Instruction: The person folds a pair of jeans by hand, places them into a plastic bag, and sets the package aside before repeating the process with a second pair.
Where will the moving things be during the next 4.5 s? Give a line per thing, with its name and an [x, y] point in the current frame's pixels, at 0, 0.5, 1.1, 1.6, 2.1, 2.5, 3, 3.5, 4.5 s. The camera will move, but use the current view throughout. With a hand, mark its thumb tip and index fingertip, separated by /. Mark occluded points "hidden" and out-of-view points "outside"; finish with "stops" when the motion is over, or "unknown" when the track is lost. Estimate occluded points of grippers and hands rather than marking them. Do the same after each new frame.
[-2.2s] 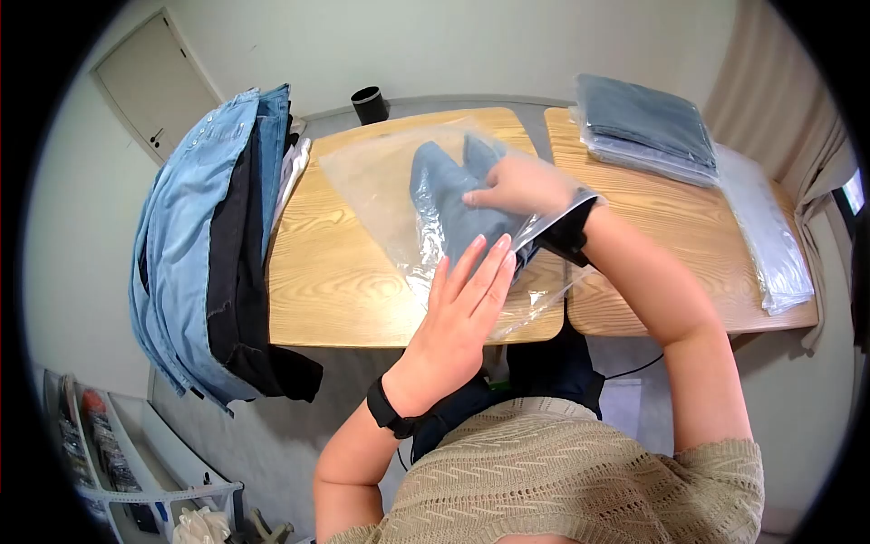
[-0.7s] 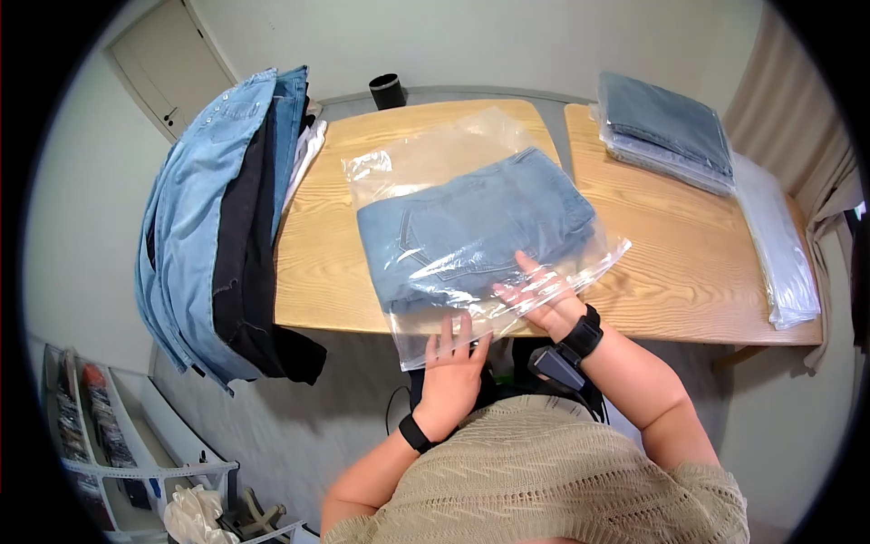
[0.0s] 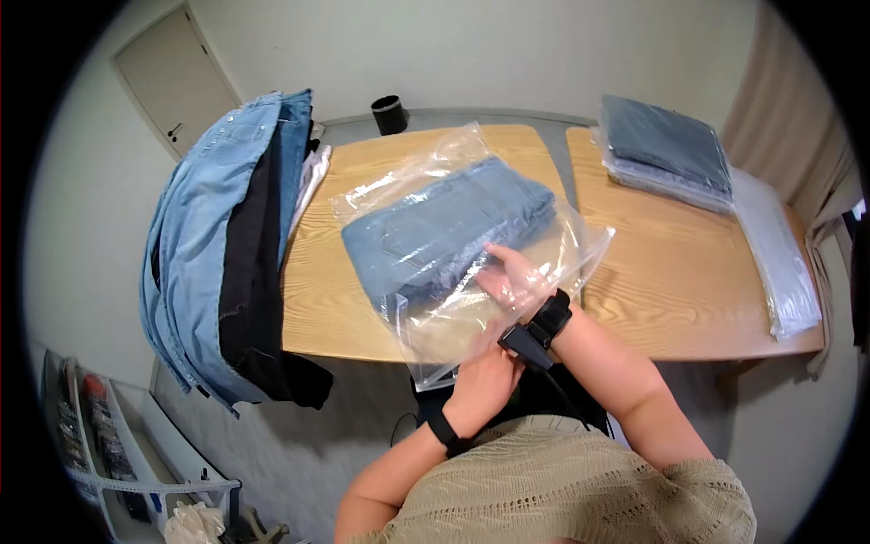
folded blue jeans: [449, 231] [451, 230] [442, 210] [452, 179] [481, 170] [482, 168] [472, 177] [481, 188] [526, 236]
clear plastic bag: [462, 256] [471, 258] [464, 253] [474, 247] [495, 242] [493, 238] [489, 246] [495, 270] [536, 332]
left hand: [514, 365]/[513, 333] [570, 324]/[577, 300] [557, 345]/[564, 332] [551, 354]/[567, 338] [530, 374]/[554, 357] [413, 335]/[392, 309] [412, 377]/[420, 344] [403, 377]/[404, 344] [403, 434]/[415, 424]
right hand: [484, 240]/[476, 247] [555, 241]/[544, 244] [471, 201]/[472, 203] [482, 179]/[492, 181] [490, 185]/[485, 192] [437, 192]/[432, 202] [435, 214]/[431, 213] [649, 299]/[647, 310] [675, 363]/[674, 355]

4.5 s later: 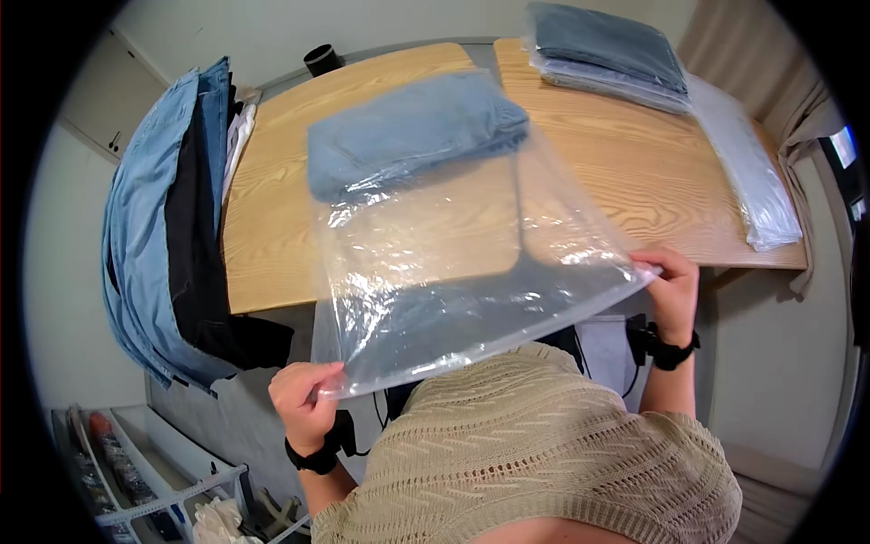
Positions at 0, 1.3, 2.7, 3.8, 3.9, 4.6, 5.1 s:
folded blue jeans: [416, 132] [429, 186] stops
clear plastic bag: [449, 238] [450, 238] [437, 181] [425, 178] stops
left hand: [329, 372]/[337, 360] [352, 276]/[364, 267] [288, 240]/[303, 249] [342, 220]/[330, 182] [384, 230]/[384, 187] [391, 235]/[398, 197] [375, 226]/[375, 182]
right hand: [633, 265]/[630, 256] [567, 207]/[551, 208] [584, 180]/[575, 191] [429, 209]/[426, 178] [423, 205]/[418, 171] [434, 199]/[439, 172] [385, 221]/[384, 194]

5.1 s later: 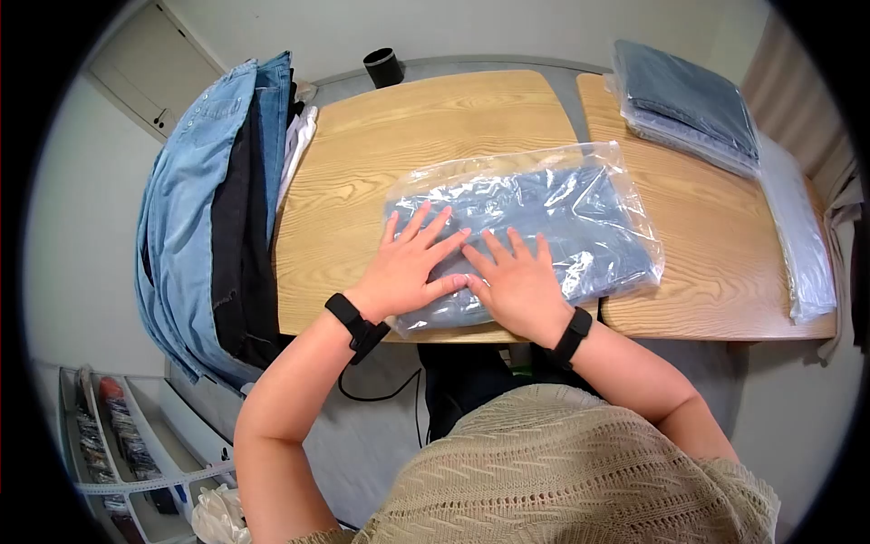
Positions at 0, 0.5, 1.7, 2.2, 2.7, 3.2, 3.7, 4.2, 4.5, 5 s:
folded blue jeans: [517, 239] [517, 239] [519, 244] [489, 201] [471, 164] [491, 199] [497, 274] [500, 267] stops
clear plastic bag: [521, 233] [521, 235] [517, 231] [489, 194] [472, 165] [491, 204] [497, 277] [504, 271] stops
left hand: [460, 280]/[463, 230] [453, 279]/[455, 231] [416, 311]/[433, 266] [346, 212]/[353, 203] [389, 218]/[376, 181] [336, 235]/[339, 219] [414, 289]/[388, 232] [463, 318]/[471, 264] [465, 316]/[471, 265] [360, 296]/[354, 287]
right hand: [472, 276]/[471, 244] [468, 275]/[467, 241] [636, 295]/[634, 235] [617, 211]/[611, 140] [585, 177]/[576, 146] [650, 168]/[628, 164] [585, 274]/[583, 224] [508, 301]/[501, 259] [507, 300]/[504, 259] [647, 244]/[646, 234]

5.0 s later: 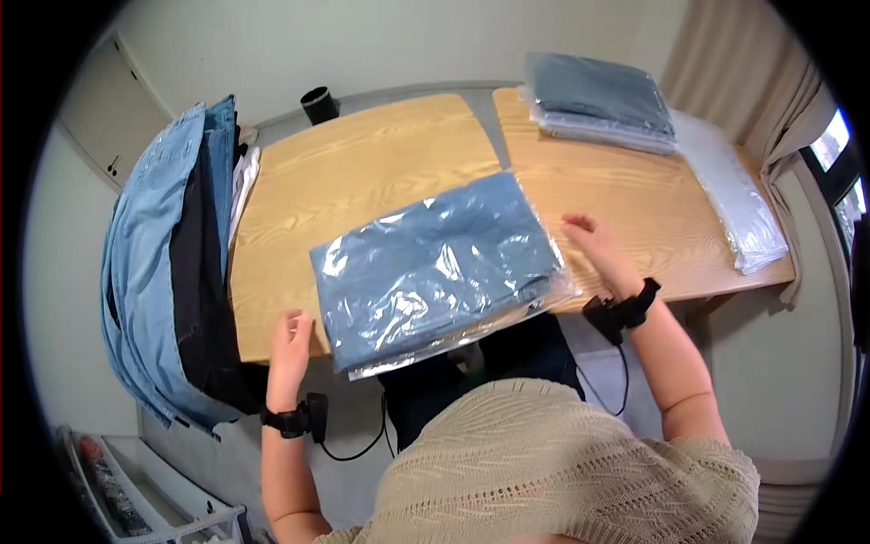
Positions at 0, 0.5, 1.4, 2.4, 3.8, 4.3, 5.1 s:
folded blue jeans: [435, 269] [434, 275] [575, 150] [604, 79] [593, 76] stops
clear plastic bag: [439, 273] [437, 278] [571, 160] [602, 83] [591, 81] stops
light blue button-fly jeans: [144, 261] [144, 261] [144, 261] [144, 261] [149, 271] [146, 267] [209, 290]
left hand: [309, 312]/[303, 306] [332, 310]/[344, 327] [442, 125]/[436, 114] [544, 81]/[529, 75] [180, 340]/[164, 334] [173, 344]/[170, 347] [385, 362]/[375, 365]
right hand: [563, 224]/[563, 217] [540, 241]/[530, 241] [694, 165]/[675, 154] [672, 118]/[673, 109] [370, 278]/[368, 277] [402, 300]/[397, 299] [373, 385]/[359, 362]

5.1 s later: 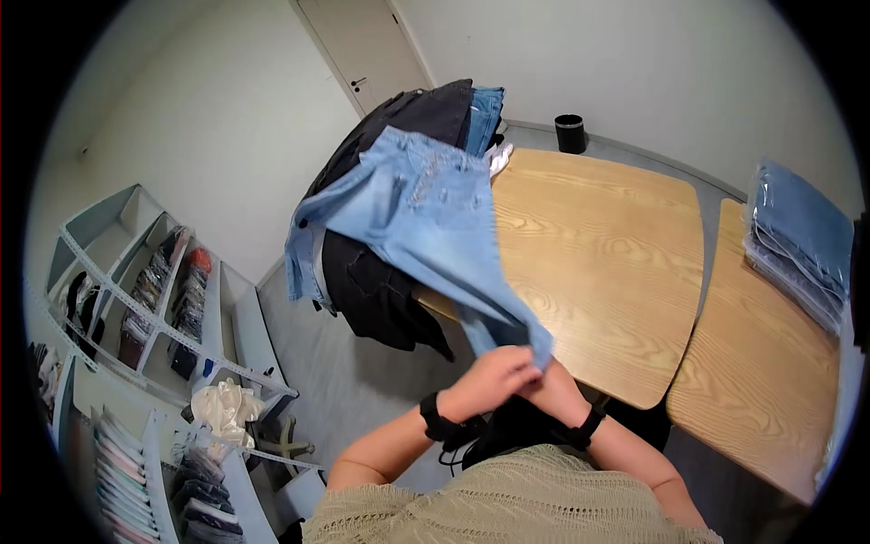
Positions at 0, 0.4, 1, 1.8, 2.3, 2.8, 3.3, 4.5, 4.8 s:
light blue button-fly jeans: [428, 231] [460, 272] [460, 273] [346, 305] [363, 356] [375, 360] [452, 354] [418, 340] [393, 360]
left hand: [538, 369]/[528, 367] [448, 282]/[449, 253] [390, 196]/[375, 197] [265, 279]/[264, 262] [311, 371]/[308, 354] [279, 369]/[276, 345] [347, 367]/[336, 341] [309, 331]/[316, 326] [274, 330]/[280, 321]
right hand: [511, 382]/[515, 358] [551, 355]/[553, 343] [549, 367]/[549, 353] [433, 368]/[427, 349] [442, 313]/[462, 286] [446, 292]/[442, 281] [454, 295]/[447, 286] [468, 260]/[463, 252] [473, 285]/[457, 266]

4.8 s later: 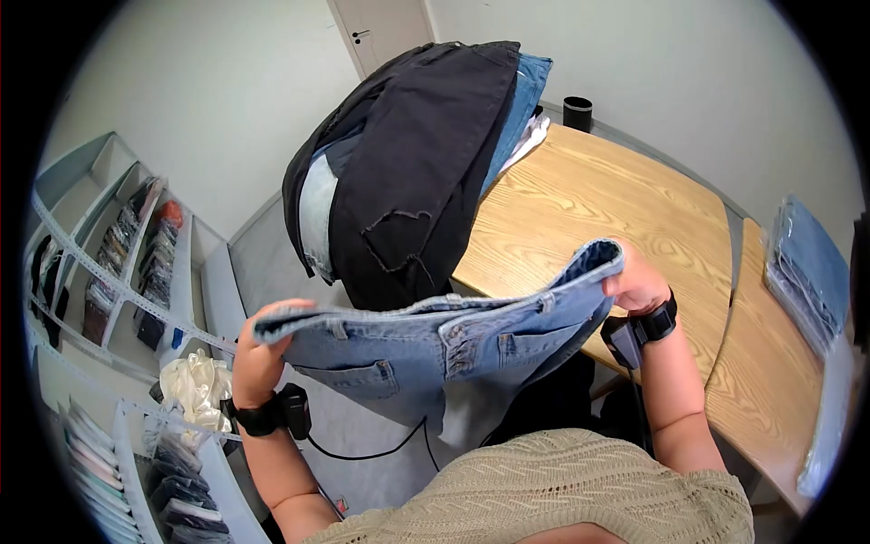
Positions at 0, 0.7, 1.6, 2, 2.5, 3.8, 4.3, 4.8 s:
light blue button-fly jeans: [446, 356] [454, 307] [489, 290] [469, 319] [424, 315] [285, 397] [319, 365] [776, 308]
left hand: [296, 323]/[303, 308] [367, 257]/[371, 270] [487, 321]/[477, 257] [428, 295]/[418, 222] [387, 275]/[365, 260] [69, 345]/[55, 325] unknown
right hand: [602, 284]/[575, 256] [544, 227]/[520, 233] [494, 284]/[480, 274] [475, 270]/[454, 265] [470, 301]/[462, 271] [459, 393]/[446, 382] [502, 348]/[489, 340] unknown

